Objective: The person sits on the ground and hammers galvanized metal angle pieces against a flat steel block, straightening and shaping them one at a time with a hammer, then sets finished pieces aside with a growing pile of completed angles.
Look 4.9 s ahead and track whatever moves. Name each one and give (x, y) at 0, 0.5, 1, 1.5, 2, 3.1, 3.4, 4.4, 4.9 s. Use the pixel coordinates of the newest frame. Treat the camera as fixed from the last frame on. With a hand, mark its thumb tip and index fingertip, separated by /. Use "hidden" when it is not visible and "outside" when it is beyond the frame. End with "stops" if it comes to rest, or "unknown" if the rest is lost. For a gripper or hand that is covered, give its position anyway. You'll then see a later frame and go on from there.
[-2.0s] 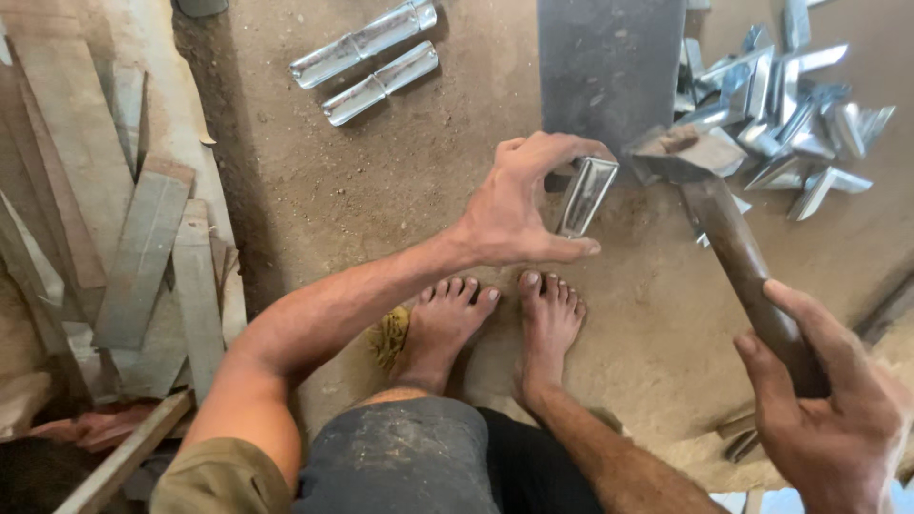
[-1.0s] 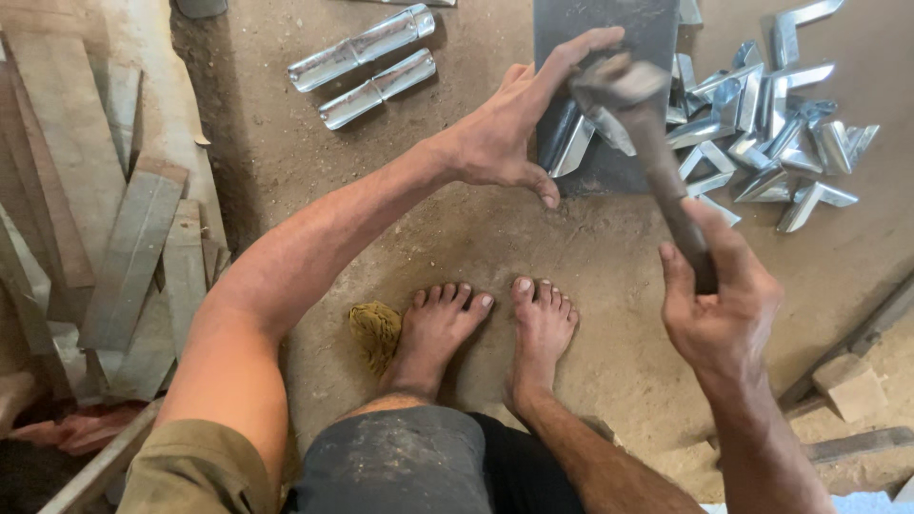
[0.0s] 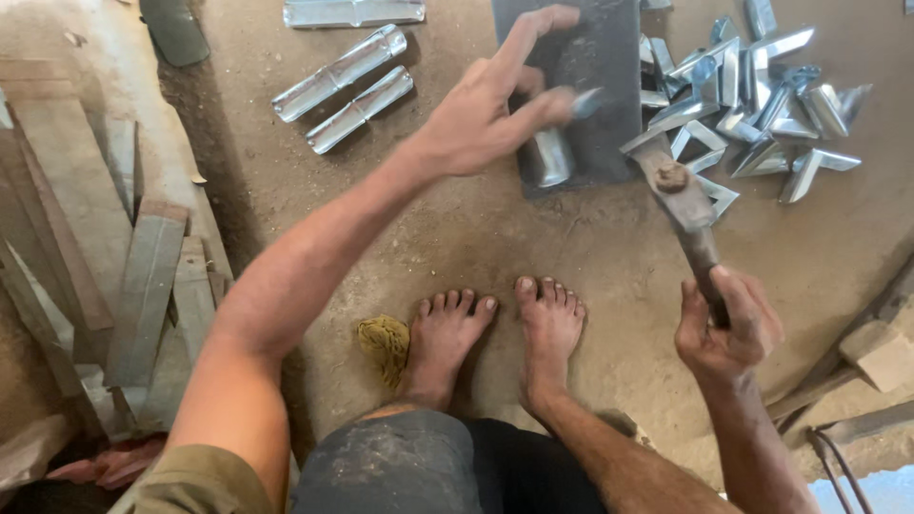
hammer with wooden handle: (693, 228) (666, 204) (669, 176) (669, 186) (660, 221) (600, 241) (636, 241) (593, 240) (556, 285)
galvanized metal angle piece: (557, 136) (562, 125) (563, 131) (560, 132) (532, 189) (518, 176) (517, 176) (519, 176) hidden
left hand: (587, 144)/(575, 19) (555, 211)/(558, 40) (537, 221)/(559, 44) (535, 211)/(555, 36) (547, 223)/(538, 180) (548, 199)/(525, 122) (534, 202)/(500, 126) (546, 201)/(527, 114) (441, 136)/(396, 67)
right hand: (690, 277)/(718, 261) (681, 247)/(703, 241) (674, 267)/(705, 231) (663, 248)/(691, 215) (663, 301)/(693, 267) (625, 308)/(637, 280) (650, 307)/(668, 280) (628, 310)/(640, 287) (591, 338)/(596, 320)

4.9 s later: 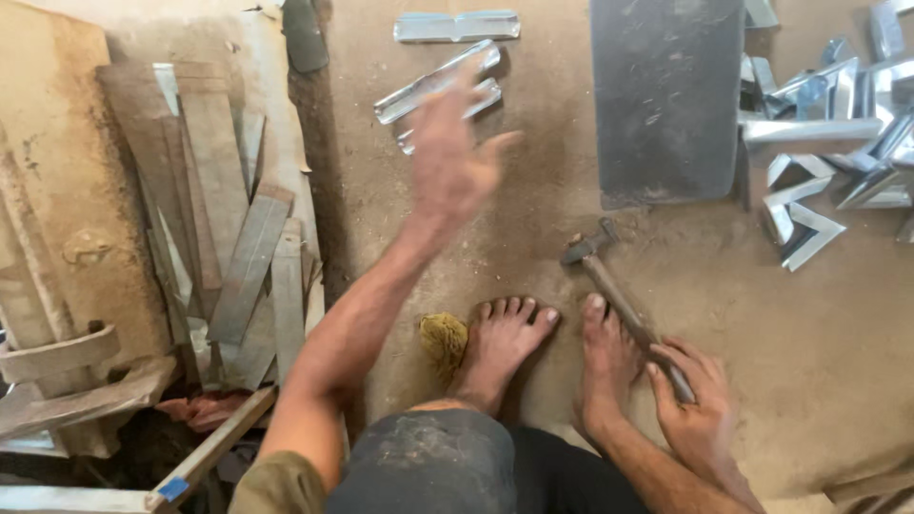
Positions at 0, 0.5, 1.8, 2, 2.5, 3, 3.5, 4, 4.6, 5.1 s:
hammer with wooden handle: (623, 307) (632, 287) (655, 323) (632, 300) (691, 283) (680, 274) (783, 270) (823, 277) (807, 238) (754, 189)
galvanized metal angle piece: (454, 114) (505, 250) (610, 280) (616, 225) (609, 189) (610, 182) (660, 99) (640, 220) (647, 133) (650, 145)
left hand: (523, 145)/(490, 78) (523, 250)/(522, 213) (610, 311)/(599, 220) (621, 258)/(586, 167) (622, 225)/(600, 128) (616, 216)/(606, 122) (662, 161)/(669, 46) (643, 260)/(662, 168) (619, 232)/(642, 69) (617, 226)/(661, 59)
right hand: (656, 367)/(664, 348) (615, 324)/(666, 266) (647, 340)/(659, 303) (662, 342)/(682, 325) (709, 360)/(732, 327) (705, 331)/(722, 300) (759, 349)/(816, 325) (841, 387)/(891, 335) (816, 346)/(869, 304) (769, 273)/(807, 238)

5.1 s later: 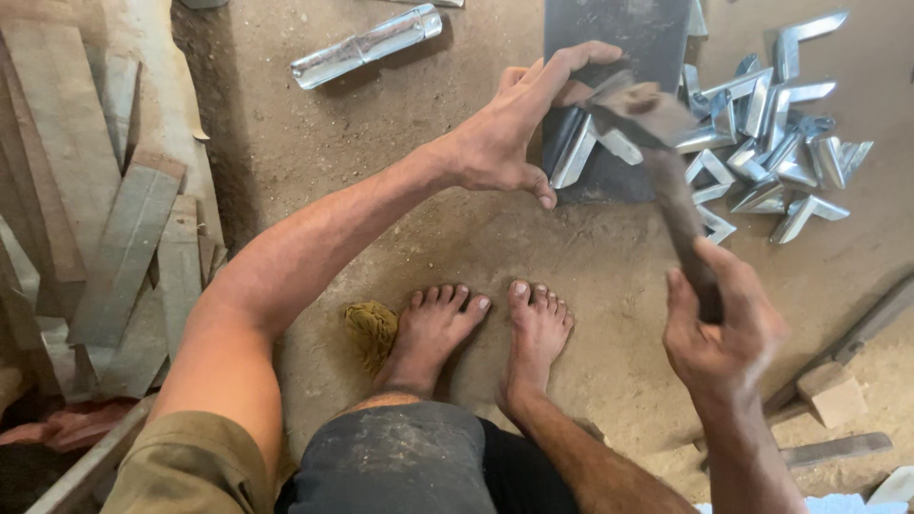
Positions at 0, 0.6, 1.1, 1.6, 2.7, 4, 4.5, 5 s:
hammer with wooden handle: (674, 193) (665, 229) (737, 297) (625, 228) (745, 229) (662, 270) (600, 283) (593, 301)
galvanized metal angle piece: (588, 143) (579, 141) (602, 136) (594, 137) (497, 152) (538, 193) (532, 176) (454, 185)
left hand: (551, 219)/(607, 56) (546, 219)/(599, 68) (607, 220)/(629, 15) (550, 230)/(595, 55) (552, 230)/(536, 139) (541, 225)/(538, 164) (559, 206)/(555, 115) (441, 156)/(474, 142)
right hand: (679, 271)/(714, 242) (680, 281)/(700, 281) (704, 320)/(749, 325) (644, 287)/(676, 279) (707, 302)/(757, 273) (659, 335)/(691, 318) (628, 321)/(637, 299) (602, 351)/(615, 335)

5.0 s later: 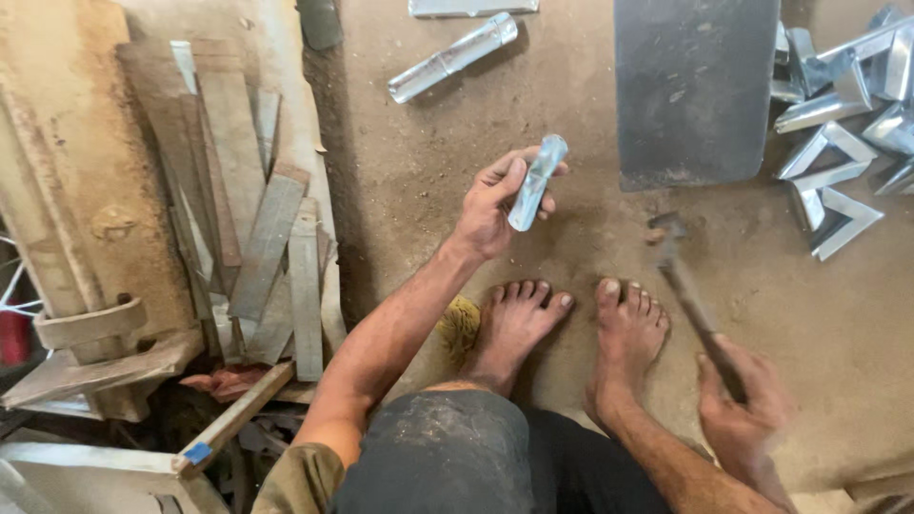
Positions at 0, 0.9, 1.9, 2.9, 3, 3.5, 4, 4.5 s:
hammer with wooden handle: (693, 303) (645, 272) (675, 293) (675, 293) (675, 293) (695, 334) (704, 258) (698, 243)
galvanized metal angle piece: (536, 183) (798, 250) stops
galvanized metal angle piece: (453, 57) (446, 38) (587, 273) (627, 296) (627, 293) (629, 172) (630, 161) (628, 163)
left hand: (520, 153)/(553, 137) (447, 85)/(412, 22) (568, 223)/(564, 220) (613, 328)/(662, 243) (618, 319)/(645, 236) (637, 205)/(603, 85) (639, 207)/(628, 107) (636, 193)/(633, 103)
right hand: (705, 360)/(721, 341) (685, 300)/(687, 276) (619, 300)/(661, 242) (629, 307)/(610, 308) (638, 312)/(627, 300) (699, 385)/(732, 358) (713, 320)/(745, 293) (722, 316)/(743, 294)

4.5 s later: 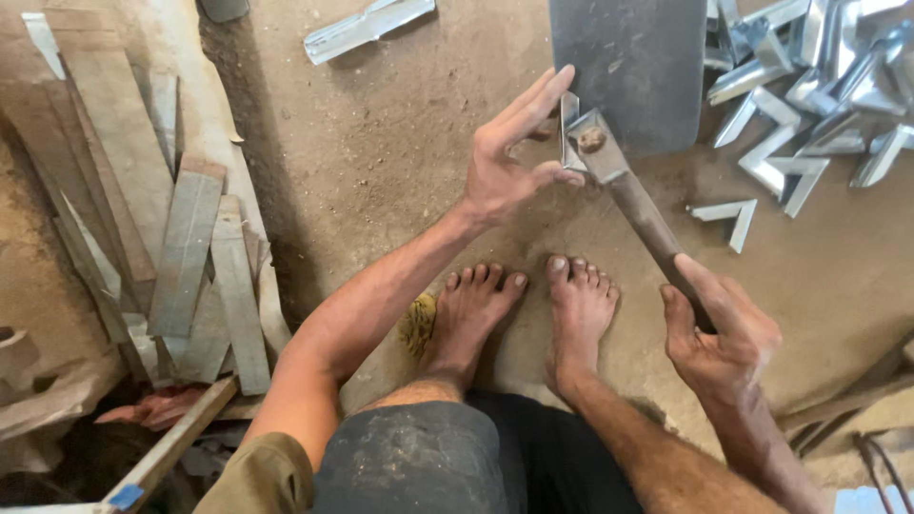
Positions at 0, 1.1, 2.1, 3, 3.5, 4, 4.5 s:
hammer with wooden handle: (643, 217) (750, 221) (754, 167) (712, 179) (765, 224) (696, 174) (699, 144)
galvanized metal angle piece: (570, 138) hidden (612, 93) (602, 96) (614, 90) (596, 105) (595, 114)
right hand: (667, 284)/(685, 261) (736, 310)/(784, 281) (754, 260)/(802, 228) (720, 246)/(746, 232) (748, 278)/(789, 271) (688, 243)/(723, 217) (714, 240)/(749, 192)

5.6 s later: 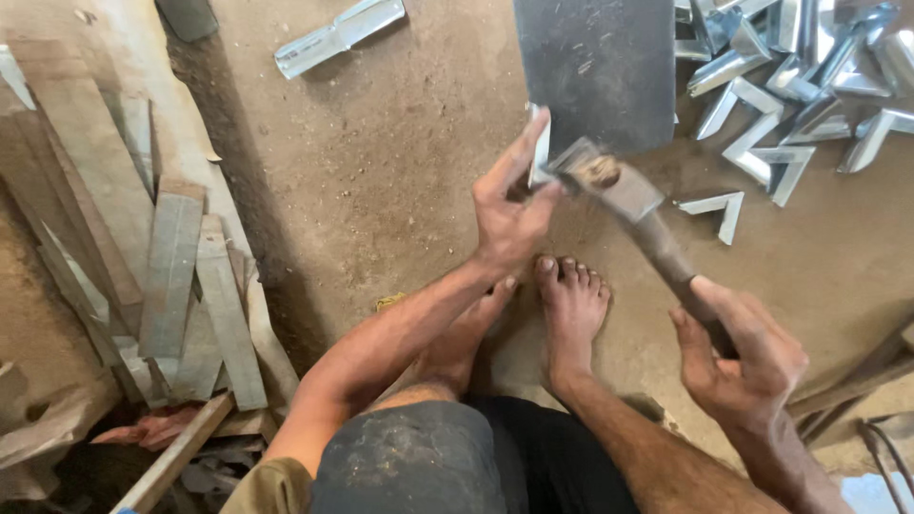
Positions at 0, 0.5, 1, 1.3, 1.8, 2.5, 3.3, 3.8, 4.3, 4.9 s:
hammer with wooden handle: (657, 246) (617, 243) (678, 219) (661, 224) (624, 252) (604, 222) (580, 276) (579, 301) stops
galvanized metal angle piece: (541, 154) (544, 142) (537, 151) (546, 164) (538, 148) (536, 149) (488, 159) hidden hidden hidden
galvanized metal angle piece: (340, 36) (340, 36) (340, 36) (340, 36) (340, 36) (340, 36) (340, 36) (334, 36) (550, 231) (578, 253)
left hand: (558, 185)/(536, 121) (559, 169)/(547, 80) (535, 182)/(528, 123) (548, 190)/(545, 134) (573, 175)/(547, 84) (561, 162)/(553, 80) (474, 133)/(505, 114) (318, 66)/outside (537, 237)/(552, 200) (566, 325)/(590, 183)
right hand: (678, 313)/(709, 286) (656, 284)/(661, 260) (686, 287)/(710, 259) (676, 298)/(703, 265) (657, 302)/(669, 281) (653, 292)/(655, 268) (599, 329)/(599, 303) (618, 295)/(619, 268) (542, 261)/(570, 224) (557, 276)/(562, 264)

